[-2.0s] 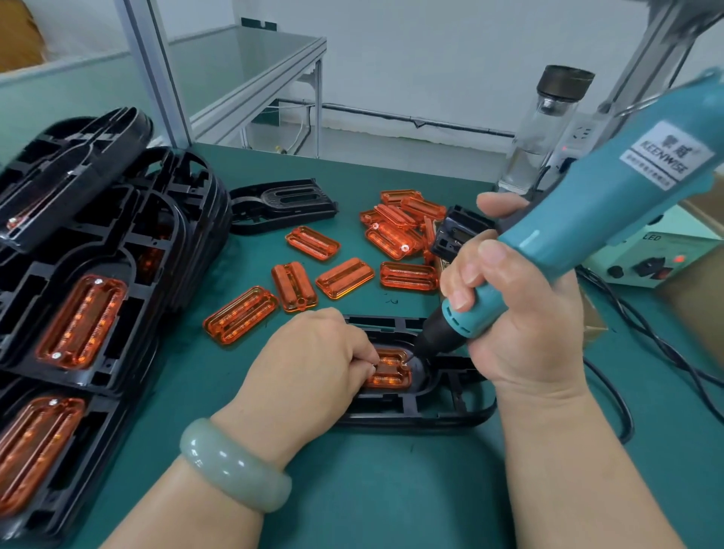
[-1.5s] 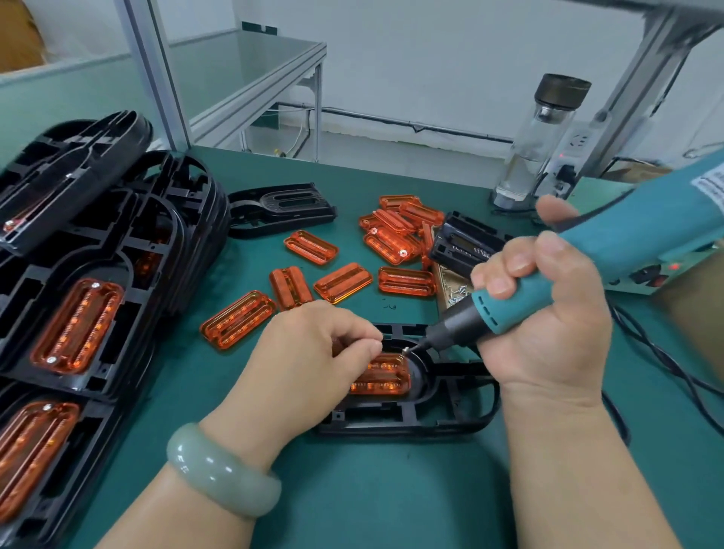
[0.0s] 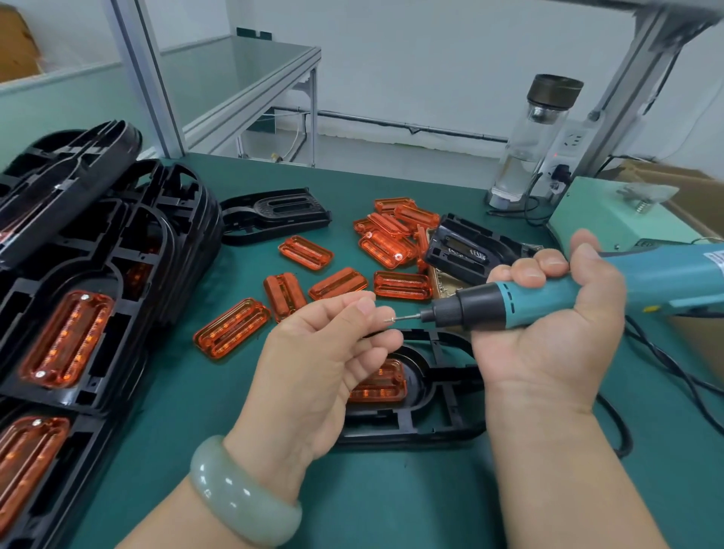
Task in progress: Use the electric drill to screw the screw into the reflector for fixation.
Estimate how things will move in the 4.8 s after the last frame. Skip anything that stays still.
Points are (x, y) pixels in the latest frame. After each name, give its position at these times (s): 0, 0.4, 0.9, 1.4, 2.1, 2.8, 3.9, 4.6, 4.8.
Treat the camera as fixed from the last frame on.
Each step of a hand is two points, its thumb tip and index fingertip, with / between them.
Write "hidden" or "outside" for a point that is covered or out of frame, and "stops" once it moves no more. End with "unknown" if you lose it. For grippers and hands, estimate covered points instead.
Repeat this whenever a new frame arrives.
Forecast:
teal electric screwdriver: (600, 288) (596, 287) (610, 291) (606, 271) (586, 250) (562, 230) (543, 219) (556, 238) (570, 240)
small silver screw: (393, 319) (396, 321) (398, 316) (410, 341) (406, 374) (399, 379) hidden hidden hidden
left hand: (373, 302)/(379, 297) (391, 315)/(389, 310) (323, 291)/(328, 288) (388, 363)/(398, 357) (383, 370)/(394, 364) (383, 367)/(394, 358) (384, 365)/(394, 357) (387, 363)/(397, 357) (383, 371)/(395, 365)
right hand: (561, 245)/(573, 236) (559, 247)/(571, 239) (569, 246)/(582, 247) (547, 245)/(566, 237) (505, 246)/(516, 231) (468, 248)/(484, 226) (439, 253)/(448, 209) (466, 256)/(474, 231) (477, 255)/(484, 230)

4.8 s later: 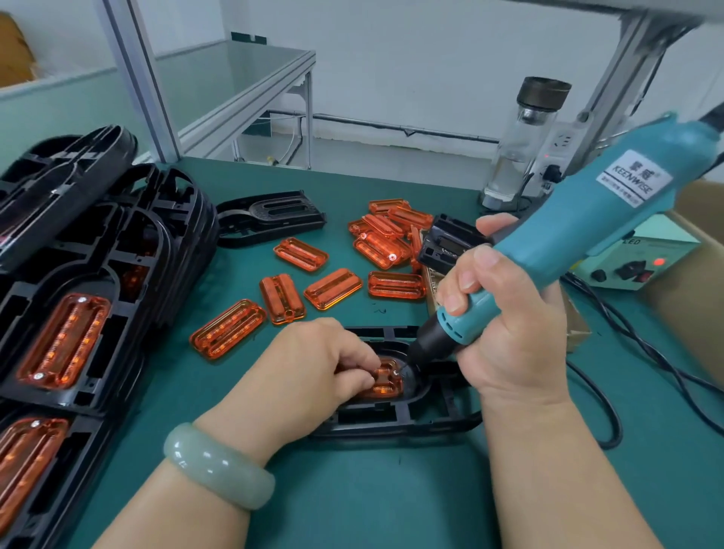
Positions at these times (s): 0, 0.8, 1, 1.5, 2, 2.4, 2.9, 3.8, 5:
teal electric screwdriver: (554, 238) (567, 268) (565, 271) (556, 278) (567, 286) (563, 287) (548, 291) (554, 285) (538, 273)
black base with orange reflector: (391, 383) (390, 387) (390, 387) (390, 387) (390, 387) (390, 387) (390, 387) (390, 387) (410, 392)
small silver screw: hidden hidden (317, 318) (349, 320) (384, 323) (384, 315) (378, 301) (378, 300) (370, 360)
left hand: (378, 369)/(389, 363) (319, 295)/(326, 286) (316, 305)/(327, 287) (334, 289)/(352, 291) (366, 322)/(368, 296) (386, 312)/(388, 305) (375, 299)/(382, 311) (376, 305)/(379, 285) (364, 401)/(366, 356)
right hand: (466, 253)/(472, 229) (516, 244)/(527, 234) (516, 244)/(525, 236) (514, 245)/(527, 240) (534, 245)/(548, 251) (530, 244)/(542, 251) (525, 243)/(532, 254) (528, 238)/(536, 248) (491, 240)/(503, 243)

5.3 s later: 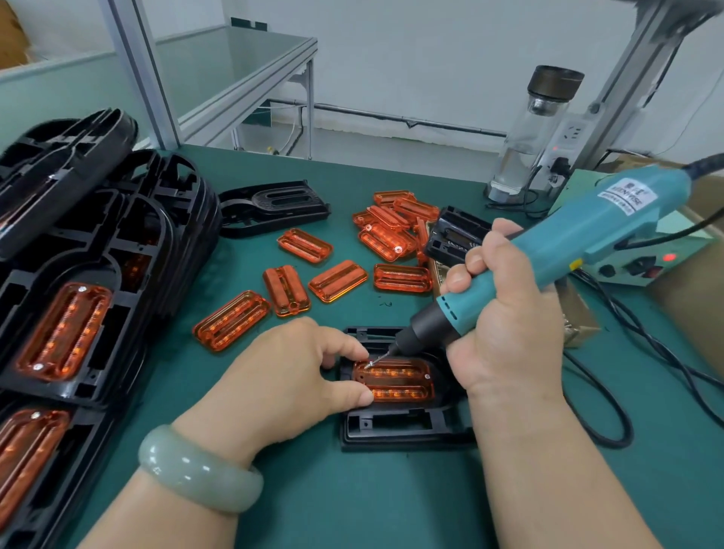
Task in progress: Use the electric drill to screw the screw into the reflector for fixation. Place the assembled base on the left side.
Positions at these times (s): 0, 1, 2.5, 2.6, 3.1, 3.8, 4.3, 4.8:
teal electric screwdriver: (541, 255) (521, 217) (507, 219) (523, 226) (537, 235) (612, 252) (616, 267) (609, 280)
black base with orange reflector: (419, 389) (415, 391) (414, 391) (416, 391) (418, 393) (425, 392) (427, 392) (387, 373)
left hand: (378, 394)/(376, 354) (374, 393)/(375, 348) (382, 388)/(379, 345) (382, 388)/(381, 347) (383, 389)/(382, 346) (389, 387)/(384, 340) (425, 333)/(423, 296) (371, 306)/(365, 272)
right hand: (478, 236)/(490, 226) (413, 243)/(429, 218) (398, 256)/(413, 228) (413, 262)/(418, 229) (440, 256)/(438, 229) (563, 227)/(568, 207) (574, 231)/(586, 222) (604, 240)/(608, 240)

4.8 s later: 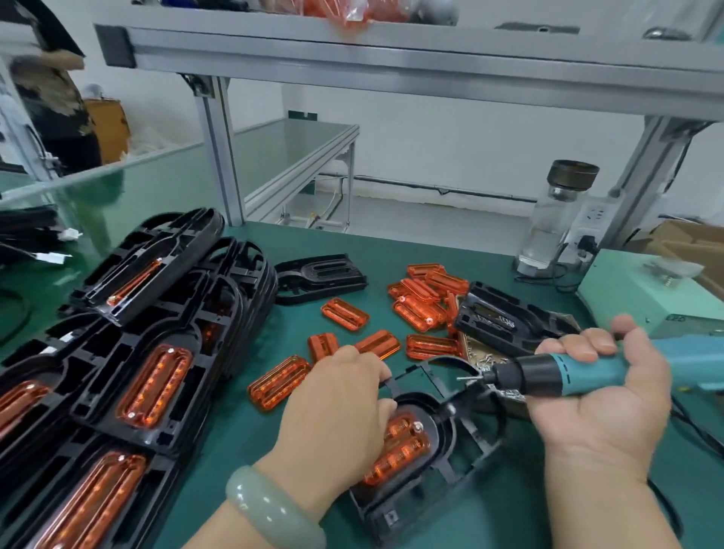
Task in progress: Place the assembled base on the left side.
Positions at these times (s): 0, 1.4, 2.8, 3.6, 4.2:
teal electric screwdriver: (628, 367) (569, 368) (576, 365) (573, 365) (582, 364)
black base with orange reflector: (416, 444) (182, 316) (155, 353) (137, 387) (117, 393)
left hand: (402, 377)/(398, 345) (158, 284)/(140, 254) (151, 293)/(142, 254) (153, 288)/(158, 258) (363, 305)/(363, 287)
right hand: (619, 328)/(621, 329) (592, 334)/(583, 319) (584, 330)/(578, 320) (573, 327)/(574, 329) (568, 325)/(566, 326)

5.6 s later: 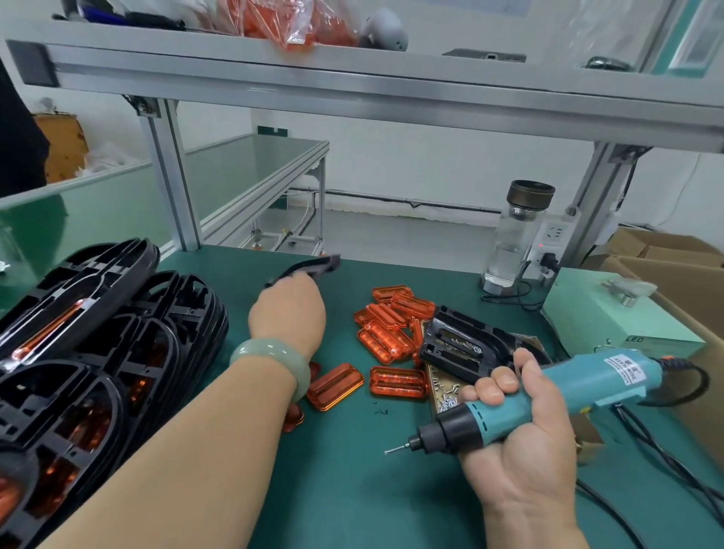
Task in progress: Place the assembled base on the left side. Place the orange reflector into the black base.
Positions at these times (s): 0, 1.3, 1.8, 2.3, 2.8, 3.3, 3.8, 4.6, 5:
teal electric screwdriver: (549, 396) (595, 408) (590, 407) (578, 405) (570, 405) (566, 402) (567, 406) (596, 400) (591, 396)
black plastic base: (300, 272) (356, 518) (369, 523) (382, 518) stops
orange reflector: (335, 386) (335, 386) (335, 386) (342, 374) (348, 389) (332, 436) (331, 501) (354, 501) (361, 504)
left hand: (292, 294)/(299, 290) (291, 475)/(282, 416) (387, 495)/(375, 406) (343, 371)/(325, 375) (336, 381)/(376, 399) (323, 413)/(355, 421) (338, 453)/(336, 475) (375, 445)/(376, 434) (462, 392)/(468, 394)
right hand: (523, 363)/(522, 354) (575, 362)/(578, 366) (570, 362)/(571, 365) (556, 359)/(558, 360) (554, 359)/(555, 361) (551, 358)/(552, 360) (548, 356)/(548, 360) (571, 359)/(573, 356) (570, 362)/(569, 348)

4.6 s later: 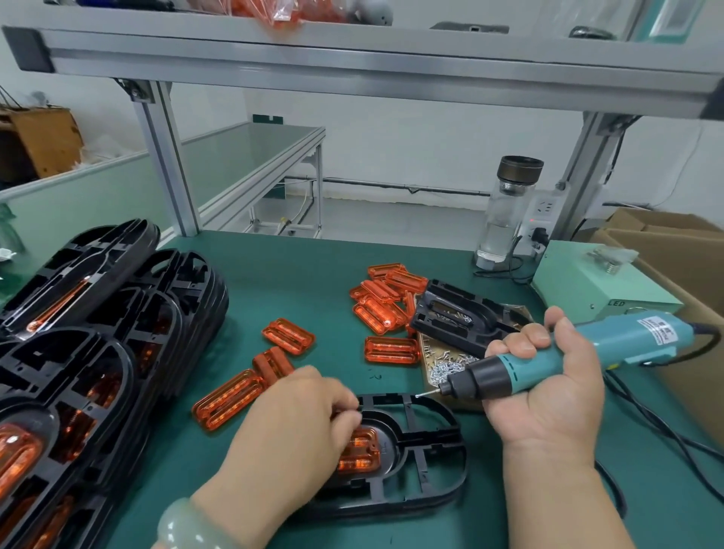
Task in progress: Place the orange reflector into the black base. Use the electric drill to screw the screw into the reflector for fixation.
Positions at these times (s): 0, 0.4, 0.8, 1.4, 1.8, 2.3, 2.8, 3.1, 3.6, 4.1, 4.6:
teal electric screwdriver: (571, 353) (565, 348) (556, 347) (546, 349) (542, 354) (537, 360) (522, 360) (523, 359) (527, 361) (529, 352) (547, 352)
left hand: (367, 401)/(369, 393) (451, 355)/(457, 358) (454, 355)/(460, 358) (454, 313)/(454, 317) (393, 304)/(394, 303) (358, 375)/(368, 379) (373, 387)/(379, 381) (373, 383)/(381, 390) (374, 389)/(387, 395) (367, 396)/(375, 393) (346, 413)/(345, 419)
right hand: (549, 317)/(550, 313) (547, 319)/(546, 307) (540, 317)/(537, 307) (530, 318)/(527, 308) (529, 317)/(532, 313) (525, 317)/(526, 319) (508, 318)/(509, 320) (505, 319)/(510, 320) (508, 317)/(515, 321) (499, 315)/(508, 313) (515, 315)/(523, 316)

